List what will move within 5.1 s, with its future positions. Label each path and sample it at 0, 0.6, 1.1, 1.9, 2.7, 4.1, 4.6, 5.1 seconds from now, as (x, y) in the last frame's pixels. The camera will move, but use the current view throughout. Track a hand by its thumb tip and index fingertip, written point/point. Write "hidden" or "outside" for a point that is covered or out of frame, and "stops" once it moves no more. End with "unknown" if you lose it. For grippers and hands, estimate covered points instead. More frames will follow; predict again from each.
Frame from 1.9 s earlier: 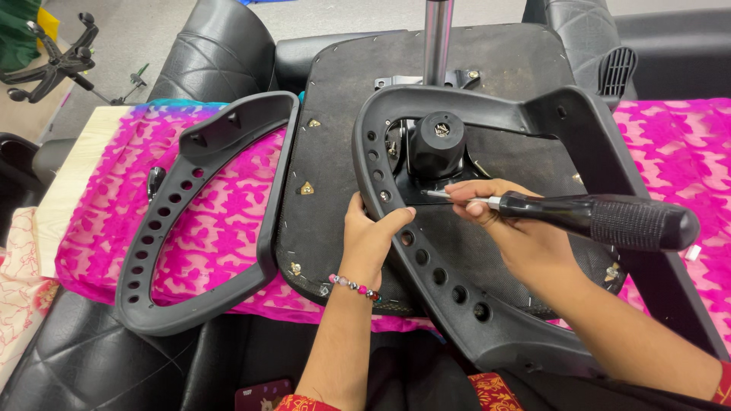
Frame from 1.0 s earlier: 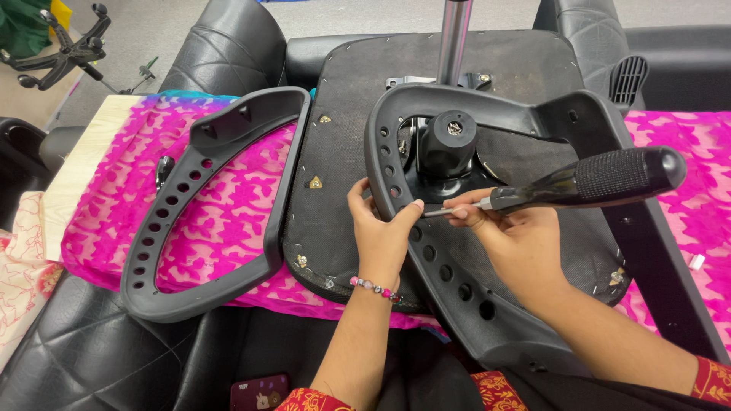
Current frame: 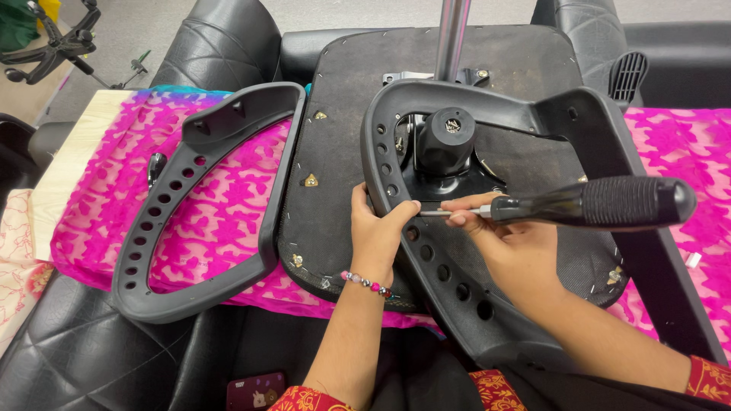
black-handled screwdriver: (557, 207) (552, 237) (549, 239) (532, 174) (477, 123) (479, 125) (493, 117) (509, 118)
left hand: (417, 202)/(387, 183) (414, 202)/(394, 186) (413, 201)/(395, 189) (410, 202)/(395, 189) (418, 216)/(397, 188) stops
right hand: (456, 216)/(452, 206) (452, 224)/(451, 213) (448, 223)/(447, 214) (443, 202)/(441, 196) (423, 187)/(427, 181) (433, 177)/(427, 179) (439, 172)/(435, 172) (445, 173)/(441, 174)

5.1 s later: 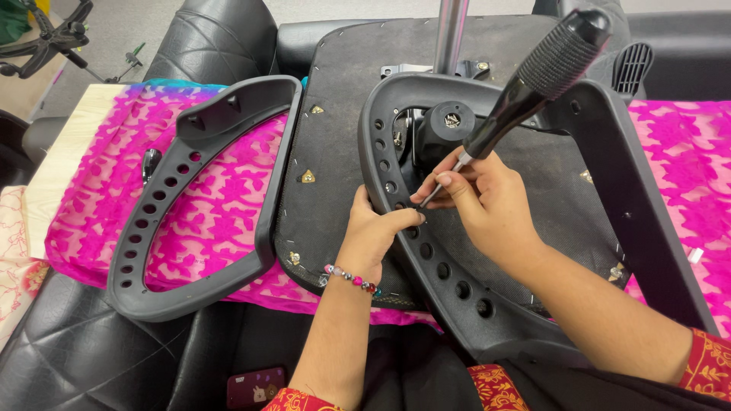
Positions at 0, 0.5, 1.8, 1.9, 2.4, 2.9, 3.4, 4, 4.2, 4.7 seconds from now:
black-handled screwdriver: (508, 114) (524, 150) (534, 127) (513, 127) (471, 176) (482, 199) (480, 192) stops
left hand: (420, 217)/(398, 189) (419, 217)/(398, 186) (416, 205)/(343, 158) (417, 206)/(348, 147) (428, 202)/(419, 200) (422, 201)/(370, 165) (412, 203)/(384, 185) (410, 201)/(386, 185) (411, 198)/(386, 184) (415, 198)/(392, 184)
right hand: (443, 171)/(439, 171) (442, 191)/(436, 191) (456, 190)/(456, 179) (464, 188)/(461, 182) (487, 204)/(493, 195) (499, 219)/(504, 190) (419, 211)/(415, 202) (415, 210)/(404, 211) (416, 214)/(404, 218) (422, 211)/(418, 206)

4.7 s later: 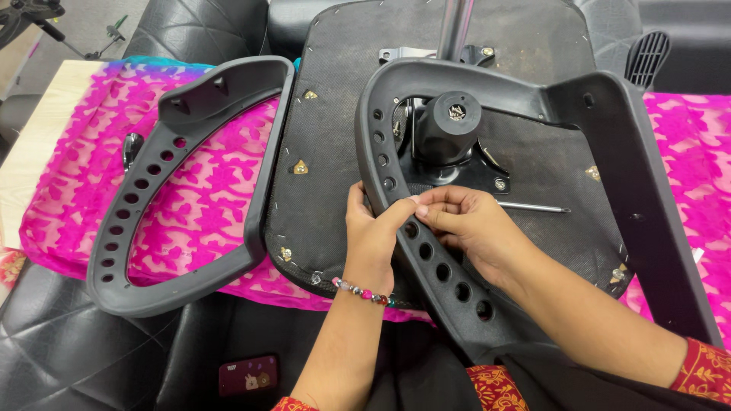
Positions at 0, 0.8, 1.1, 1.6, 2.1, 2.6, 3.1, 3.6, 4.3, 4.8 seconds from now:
black-handled screwdriver: (489, 203) (489, 203) (489, 203) (489, 203) (471, 212) (478, 215) (624, 164) (601, 207) (581, 168) (584, 170)
left hand: (415, 197)/(391, 180) (415, 203)/(397, 189) (412, 203)/(397, 191) (411, 203)/(396, 191) (410, 205)/(395, 189) (413, 207)/(397, 190) (413, 207)/(397, 195) (412, 206)/(395, 192) stops
right hand: (422, 209)/(418, 203) (420, 206)/(417, 203) (418, 203)/(427, 205) (422, 205)/(427, 207) (467, 221)/(464, 192) (491, 209)/(498, 209) (532, 172)/(531, 208) (473, 199)/(486, 199) (447, 208)/(468, 183) (447, 197)/(472, 175)

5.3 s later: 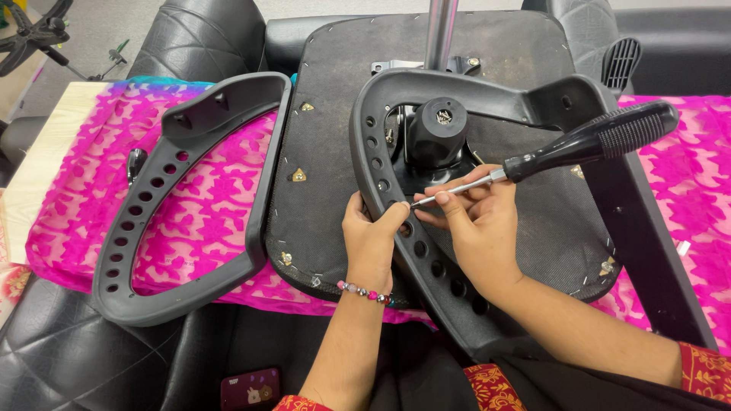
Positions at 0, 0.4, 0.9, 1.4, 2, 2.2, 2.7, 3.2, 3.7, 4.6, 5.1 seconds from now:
black-handled screwdriver: (554, 154) (550, 148) (549, 154) (522, 176) (455, 138) (458, 138) (478, 146) (473, 144) (472, 136) (473, 133) (464, 132)
left hand: (404, 203)/(391, 189) (404, 203)/(391, 190) (401, 201)/(391, 190) (401, 200)/(391, 190) (394, 188)/(393, 190) (384, 186)/(391, 191) (404, 194)/(394, 191) (400, 194)/(394, 191) (404, 194)/(394, 190) (402, 195)/(395, 189) (400, 189)/(390, 183)
right hand: (444, 191)/(466, 173) (442, 188)/(465, 171) (433, 194)/(460, 174) (424, 200)/(437, 187) (403, 198)/(419, 194) (398, 197)/(414, 192) (409, 199)/(422, 181) (426, 176)/(406, 170) (428, 173)/(435, 135) (419, 156)/(427, 158) (443, 169)/(409, 157)

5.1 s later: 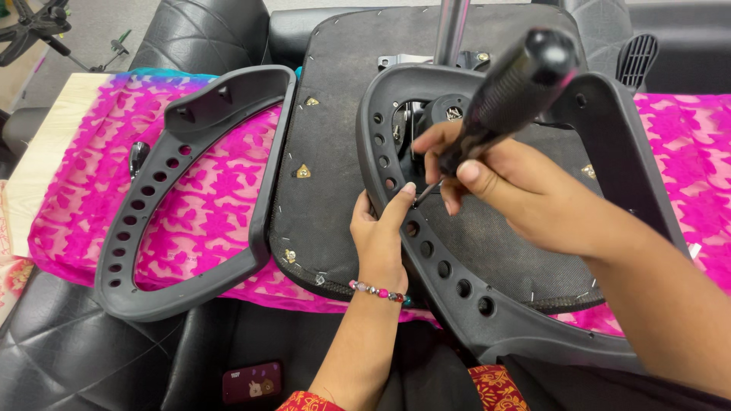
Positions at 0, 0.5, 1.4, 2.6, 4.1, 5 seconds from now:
black-handled screwdriver: (477, 131) (498, 145) (491, 130) (509, 166) (504, 177) (511, 185)
right hand: (454, 170)/(419, 156) (447, 184)/(452, 159) (479, 170)/(546, 80) (503, 167)/(551, 119) (530, 205)/(515, 136) (477, 234)/(456, 167)

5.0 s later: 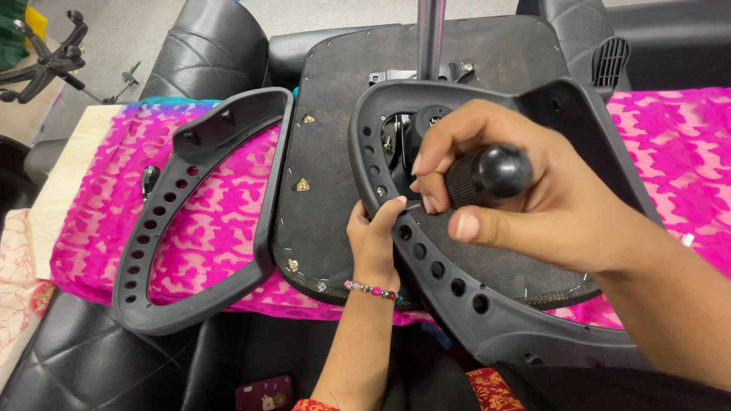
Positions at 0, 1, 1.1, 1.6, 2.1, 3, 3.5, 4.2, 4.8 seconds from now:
black-handled screwdriver: (468, 183) (459, 147) (459, 151) (441, 188) (435, 162) (427, 209) (571, 144) (473, 216) (452, 208)
left hand: (400, 199)/(393, 195) (401, 198)/(393, 193) (401, 200)/(393, 194) (391, 196)/(387, 204) (402, 199)/(393, 197) (396, 198)/(391, 195) (407, 208)/(373, 191) (413, 213)/(387, 196) (394, 189)/(390, 197)
right hand: (440, 228)/(420, 170) (420, 201)/(431, 178) (436, 213)/(437, 200) (376, 186)/(403, 184) (404, 219)/(398, 189) (383, 225)/(385, 198) (504, 148)/(477, 174) (473, 228)/(489, 213) (445, 218)/(446, 196)

